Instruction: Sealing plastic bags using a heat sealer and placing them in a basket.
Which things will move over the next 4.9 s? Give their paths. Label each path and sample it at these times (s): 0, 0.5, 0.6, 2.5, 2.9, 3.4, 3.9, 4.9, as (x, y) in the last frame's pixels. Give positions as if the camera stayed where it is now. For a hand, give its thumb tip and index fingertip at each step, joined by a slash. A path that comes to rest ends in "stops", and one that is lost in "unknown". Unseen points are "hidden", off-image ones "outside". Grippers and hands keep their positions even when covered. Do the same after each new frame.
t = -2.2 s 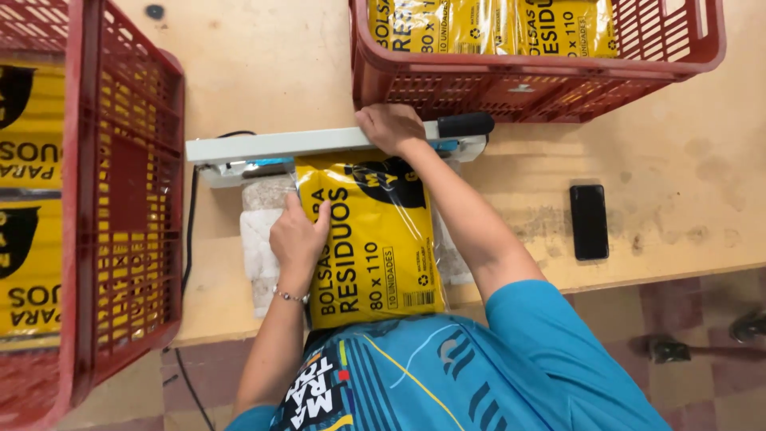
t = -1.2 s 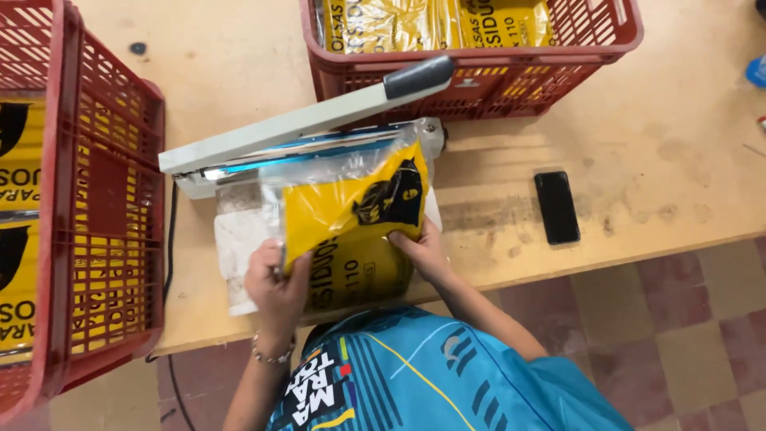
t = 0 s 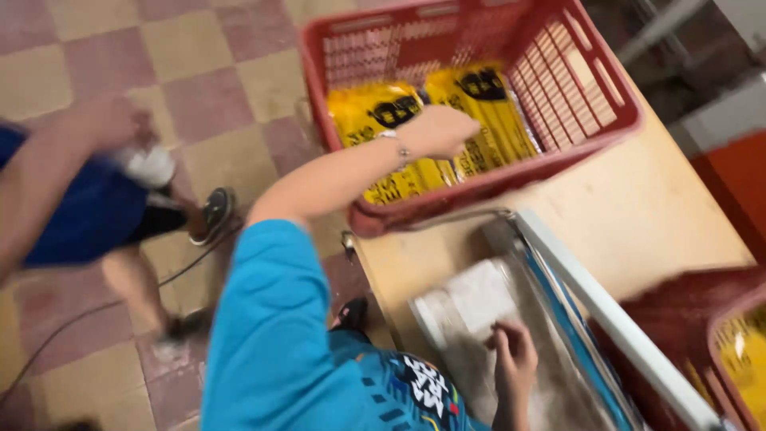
yellow pack of trash bags: (485, 117) (485, 117) (485, 117) (481, 120) (472, 52) (540, 353) (495, 374) (483, 364)
left hand: (456, 135)/(456, 142) (432, 145)/(442, 143) (430, 137)/(439, 136) (426, 88)/(427, 84) (562, 181)/(554, 182) outside (485, 319)/(477, 293) (526, 274)/(518, 272)
right hand: (500, 331)/(497, 325) (502, 330)/(499, 327) (502, 331)/(498, 328) (494, 315)/(491, 314) (521, 229)/(607, 216) (532, 382)/(531, 390) (526, 412)/(551, 407) (589, 385)/(601, 388)

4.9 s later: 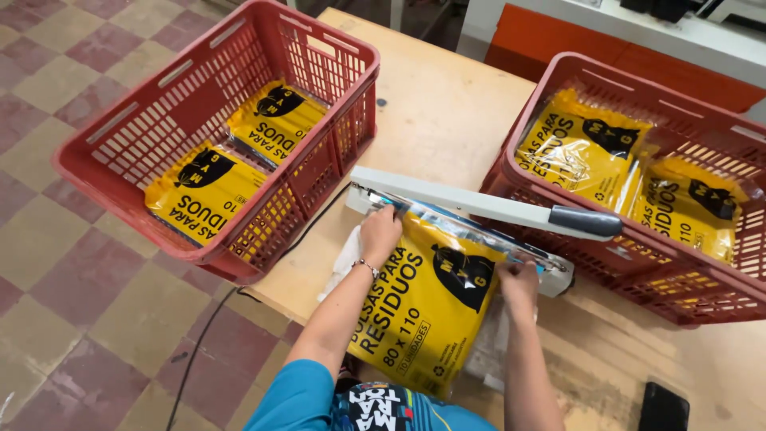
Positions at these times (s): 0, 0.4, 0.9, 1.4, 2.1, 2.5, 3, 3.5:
heat sealer lever arm with black handle: (485, 204) (485, 204) (485, 204) (472, 214) (466, 225) stops
left hand: (398, 216)/(394, 219) (395, 218)/(391, 213) (396, 214)/(390, 211) (392, 216)/(389, 213) (397, 217)/(388, 213) (403, 241)/(387, 239) stops
right hand: (499, 259)/(510, 255) (504, 256)/(516, 257) (506, 226)/(505, 231) (481, 199)/(490, 208) (487, 214)/(487, 231) (490, 213)/(488, 229) (486, 208)/(486, 225) (485, 208)/(485, 224)

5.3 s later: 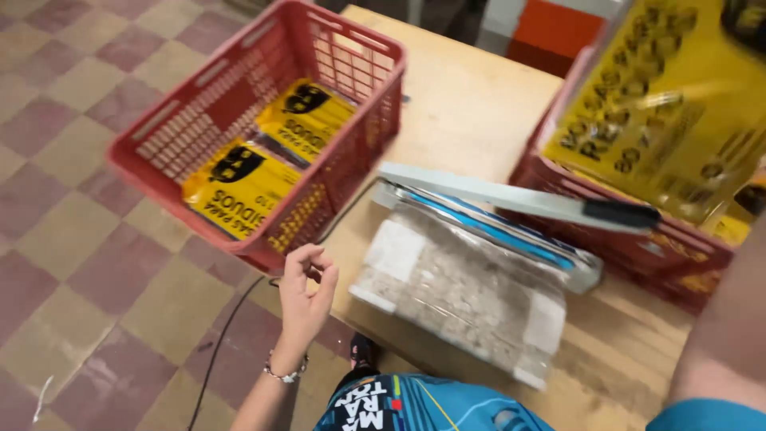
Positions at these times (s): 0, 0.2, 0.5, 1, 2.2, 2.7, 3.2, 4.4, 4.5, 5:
heat sealer lever arm with black handle: (521, 199) (521, 199) (521, 199) (521, 199) (521, 199) (521, 199) (521, 199) (488, 210) (486, 210) (484, 217)
yellow pack of trash bags: (305, 120) (305, 120) (305, 120) (320, 127) (398, 128) (454, 284) (454, 291) (449, 290) (451, 286) (459, 277)
left hand: (331, 266)/(319, 250) (287, 204)/(283, 201) (289, 154)/(284, 154) (290, 129)/(269, 134) (342, 123)/(333, 89) (430, 228)/(427, 230) (425, 200)/(420, 204) (417, 210)/(413, 205) (417, 210)/(413, 205) (422, 242)/(406, 234)

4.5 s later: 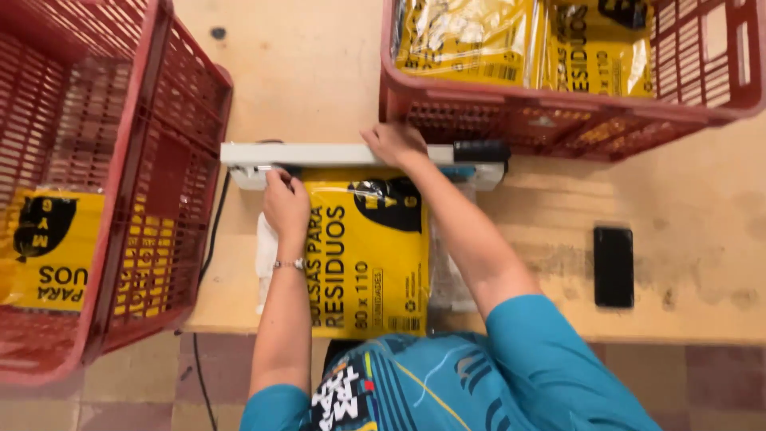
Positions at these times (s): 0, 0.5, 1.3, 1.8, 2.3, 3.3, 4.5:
heat sealer lever arm with black handle: (365, 153) (368, 161) (368, 161) (369, 157) (377, 139) stops
yellow pack of trash bags: (365, 251) (362, 261) (360, 261) (361, 248) (361, 241) (348, 247) (588, 24)
left hand: (293, 184)/(286, 181) (311, 226)/(290, 223) (336, 228)/(297, 223) (338, 227)/(298, 222) (333, 225)/(298, 220) (303, 288)/(283, 298) (119, 376)/(86, 376)
right hand: (363, 136)/(373, 148) (364, 136)/(375, 150) (365, 135)/(374, 148) (365, 135)/(368, 141) (402, 233)/(404, 210) (424, 187)/(432, 194) (573, 86)/(584, 76)

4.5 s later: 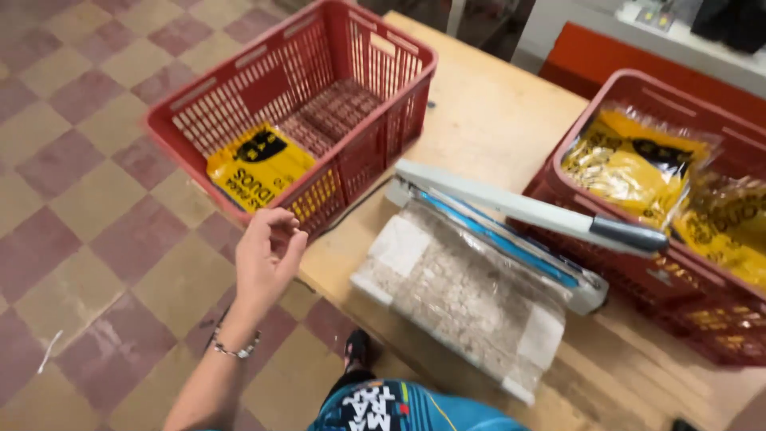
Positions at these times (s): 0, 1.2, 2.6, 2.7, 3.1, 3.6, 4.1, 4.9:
yellow pack of trash bags: (260, 168) (285, 196) (216, 59) (184, 55) (289, 235) (455, 307) (458, 315) (455, 304)
left hand: (304, 233)/(293, 219) (264, 162)/(289, 142) (308, 100)/(291, 93) (333, 120)/(312, 120) (400, 262)/(399, 273) (420, 271)/(402, 252) (447, 252)/(433, 242) (428, 229)/(426, 223)
right hand: (714, 237)/(726, 235) (446, 273)/(443, 273) (347, 178)/(375, 135) (333, 157)/(371, 106) (390, 254)/(376, 247) (491, 303)/(500, 295) (527, 284)/(531, 287) (539, 286)/(550, 282)

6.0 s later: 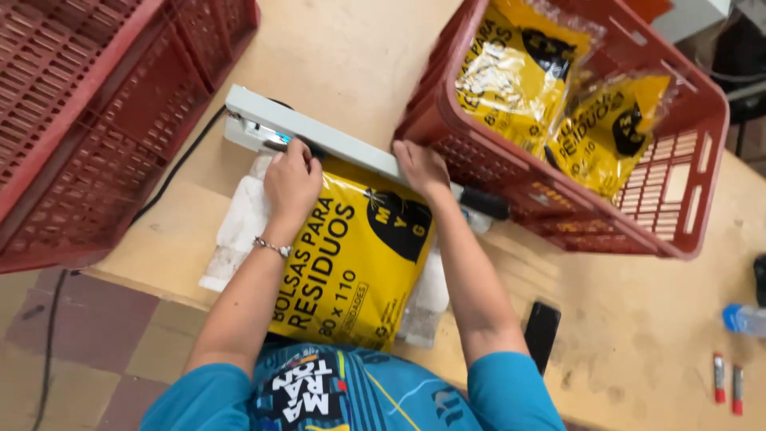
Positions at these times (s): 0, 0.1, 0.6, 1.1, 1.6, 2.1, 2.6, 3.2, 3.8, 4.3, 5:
heat sealer lever arm with black handle: (365, 153) (366, 157) (361, 150) (363, 148) (370, 153) (409, 157) stops
yellow pack of trash bags: (353, 257) (352, 254) (355, 249) (351, 250) (353, 252) (358, 251) (364, 260) (376, 278) (388, 288) (444, 226) (554, 103)
left hand: (314, 161)/(305, 159) (317, 164)/(305, 160) (322, 212)/(298, 198) (320, 205)/(300, 199) (327, 207)/(299, 196) (331, 206)/(301, 198) (345, 232)/(321, 209) (337, 247)/(339, 238) (297, 243)/(305, 259) (239, 296)/(250, 303) (70, 236)/outside
right hand: (393, 141)/(398, 157) (394, 143)/(399, 162) (402, 144)/(397, 158) (403, 143)/(400, 161) (402, 144)/(401, 161) (431, 139)/(418, 145) (399, 275)/(421, 253) (403, 296)/(417, 286) (432, 312)/(441, 305) unknown

